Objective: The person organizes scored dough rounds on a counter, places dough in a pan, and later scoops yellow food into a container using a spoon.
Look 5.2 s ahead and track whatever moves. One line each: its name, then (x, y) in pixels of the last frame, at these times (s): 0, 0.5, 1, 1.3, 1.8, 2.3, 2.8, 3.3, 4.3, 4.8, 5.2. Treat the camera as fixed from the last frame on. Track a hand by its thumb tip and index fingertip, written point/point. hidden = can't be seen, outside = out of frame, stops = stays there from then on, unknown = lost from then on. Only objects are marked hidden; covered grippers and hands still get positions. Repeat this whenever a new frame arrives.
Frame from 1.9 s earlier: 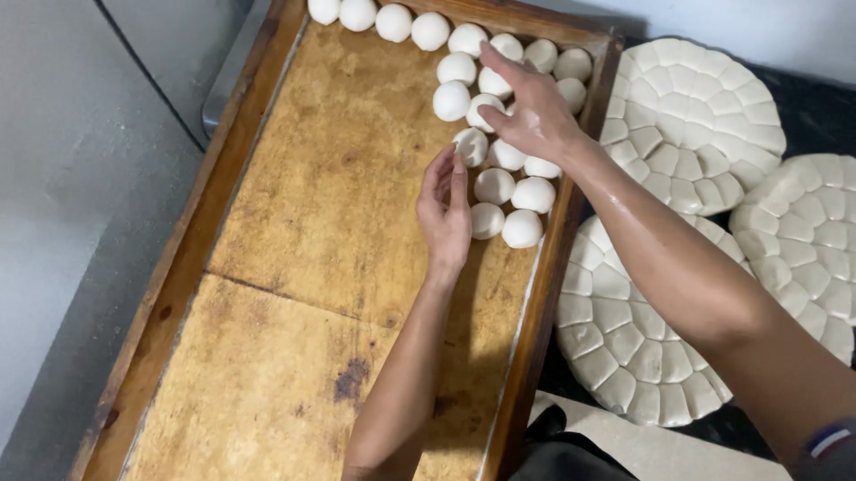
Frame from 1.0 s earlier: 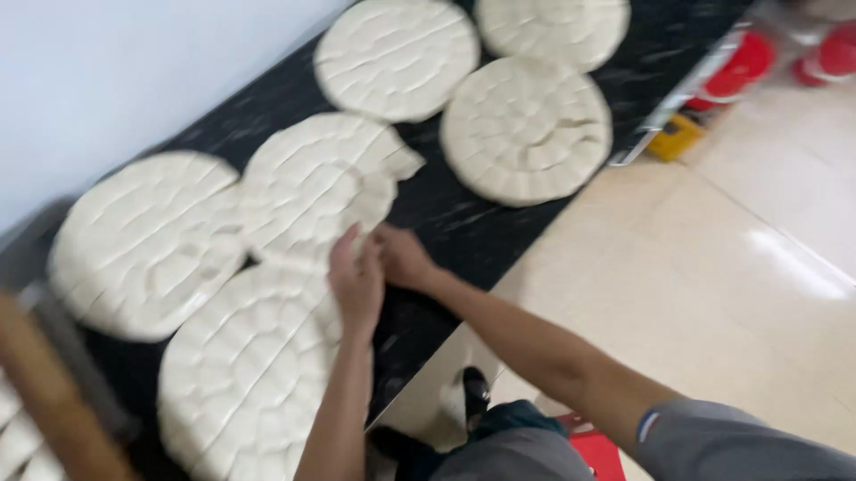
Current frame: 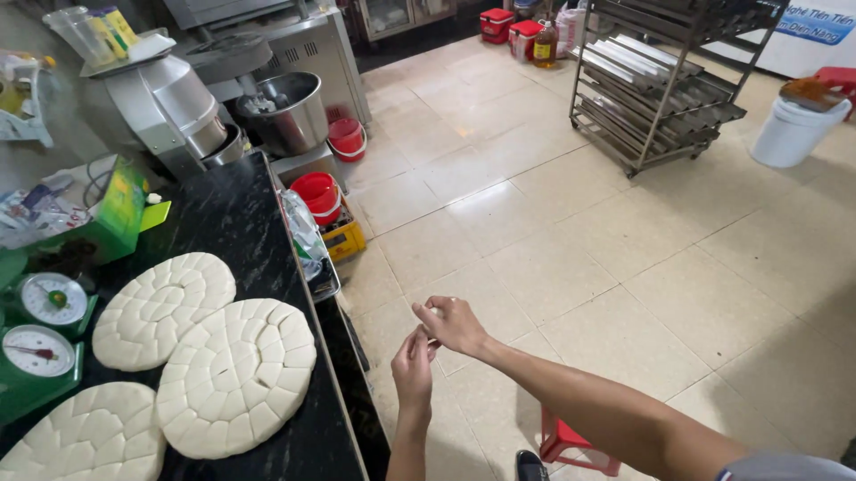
small white dough ball: (433, 313) (370, 350) (306, 428) outside outside outside outside outside outside outside hidden
left hand: (419, 331)/(428, 325) (365, 371)/(368, 363) outside outside outside outside outside outside outside outside unknown
right hand: (414, 307)/(423, 319) (352, 346)/(356, 349) (277, 438)/(299, 433) outside outside outside outside outside outside outside unknown

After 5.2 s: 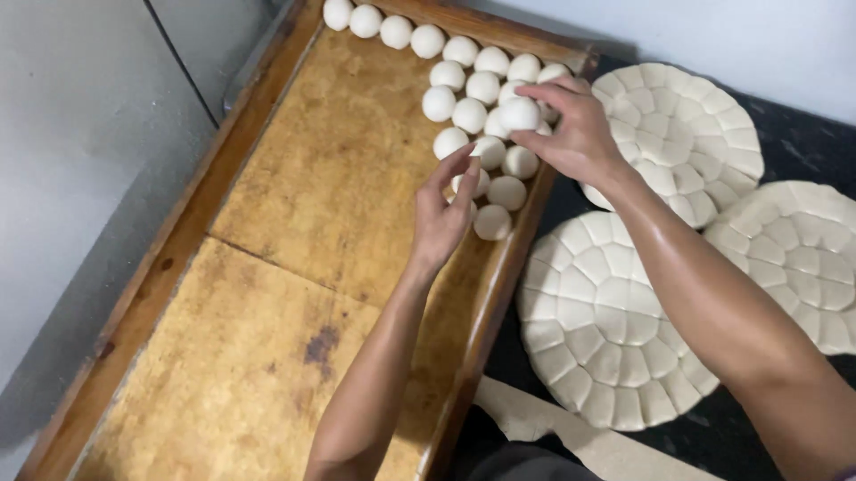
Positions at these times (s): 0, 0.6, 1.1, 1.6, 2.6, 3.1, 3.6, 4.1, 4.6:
small white dough ball: (519, 115) (423, 66) hidden hidden hidden hidden hidden hidden hidden
left hand: (476, 170)/(473, 148) (447, 171)/(450, 157) outside outside unknown
right hand: (518, 139)/(521, 93) (467, 77)/(475, 11) outside outside unknown

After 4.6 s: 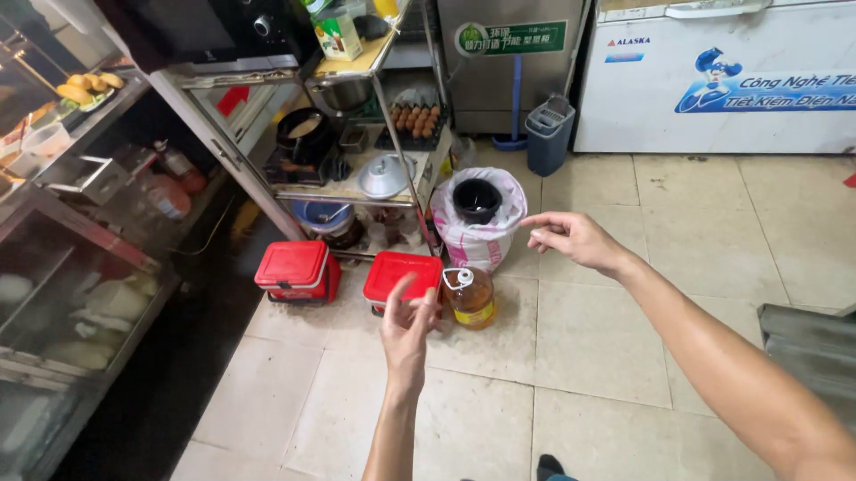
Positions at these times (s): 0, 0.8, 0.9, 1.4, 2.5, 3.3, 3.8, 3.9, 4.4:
left hand: (420, 296)/(420, 293) (492, 222)/(512, 223) (509, 224)/(531, 230) (728, 327)/(724, 356) unknown
right hand: (534, 235)/(520, 228) (652, 249)/(646, 238) (662, 252)/(656, 241) outside unknown

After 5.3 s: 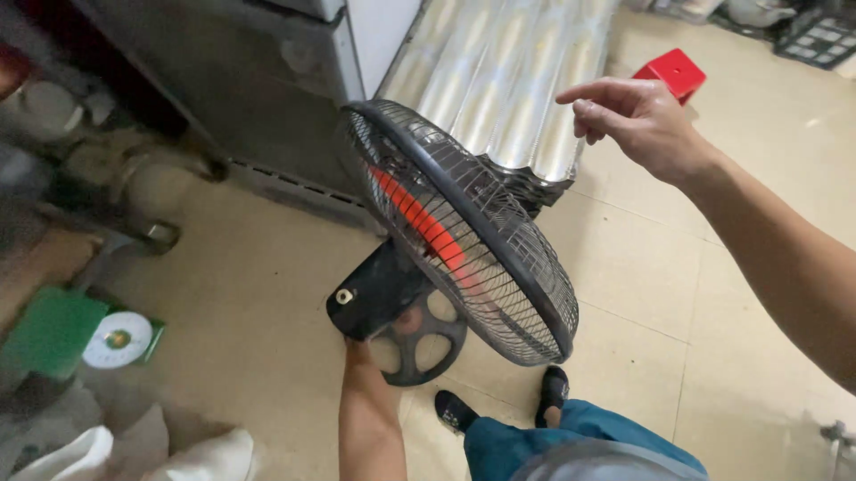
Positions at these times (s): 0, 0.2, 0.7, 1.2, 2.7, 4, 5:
black pedestal fan with orange blades: (448, 238) (452, 239) (447, 245) (405, 256) hidden hidden hidden
left hand: (383, 262)/(377, 259) (389, 258)/(383, 255) (388, 286)/(377, 282) (434, 339)/(433, 338) outside outside outside
right hand: (580, 104)/(560, 99) (594, 120)/(576, 114) (631, 144)/(614, 138) (735, 164)/(706, 157) outside outside outside

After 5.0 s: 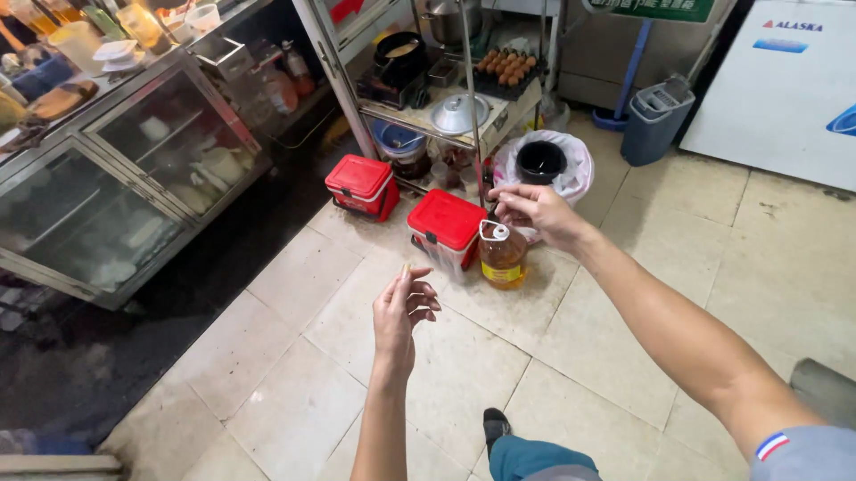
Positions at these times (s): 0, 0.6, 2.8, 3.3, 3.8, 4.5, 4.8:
white foam clamshell box: hidden hidden hidden hidden hidden (434, 177) (418, 217)
large red cooler lid: (447, 218) (447, 218) (447, 218) (447, 218) (447, 218) (447, 218) (471, 220)
left hand: (403, 274)/(425, 274) (337, 87)/(358, 92) outside outside outside (410, 167)/(416, 173) (399, 205)/(404, 209)
right hand: (506, 199)/(492, 197) (420, 1)/(414, 3) outside unknown

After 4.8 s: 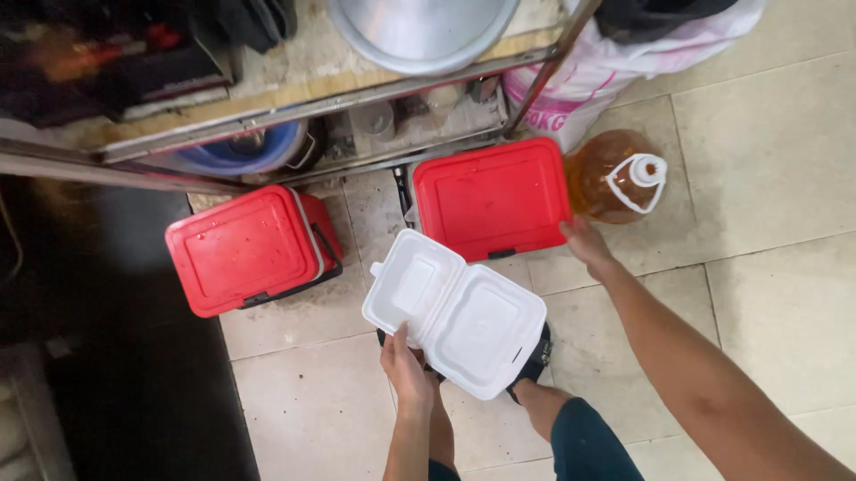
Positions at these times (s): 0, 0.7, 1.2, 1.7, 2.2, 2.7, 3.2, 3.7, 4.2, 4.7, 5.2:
white foam clamshell box: (455, 313) (416, 327) (368, 275) (341, 315) (382, 312) (381, 334) (388, 333) (397, 305) (478, 239) (475, 254) (460, 259)
large red cooler lid: (491, 199) (381, 222) (262, 243) stops
white plastic rice spoon: hidden hidden (450, 206) (470, 225) (472, 203) (464, 208) (465, 218) (476, 225) (479, 223) (455, 243) (460, 272)
scoop of yellow sticky rice: hidden hidden hidden hidden hidden hidden (450, 219) (454, 225) (450, 219) (450, 237) (428, 245)
left hand: (403, 327)/(411, 319) (368, 321)/(383, 304) (318, 287)/(329, 275) (299, 304)/(303, 296) (335, 303)/(337, 299) (339, 331)/(341, 319) (340, 333)/(339, 314) (354, 300)/(347, 276) (414, 236)/(421, 218) (435, 241)/(428, 228) (419, 256)/(413, 242)
right hand: (563, 220)/(569, 215) (490, 218)/(494, 207) (367, 215)/(367, 209) (480, 220)/(484, 213) (487, 206)/(485, 202) (469, 208)/(474, 212) (470, 221)/(479, 223) (481, 223)/(483, 225) (489, 220)/(483, 219) (491, 236)/(468, 222) (483, 259)/(477, 249)

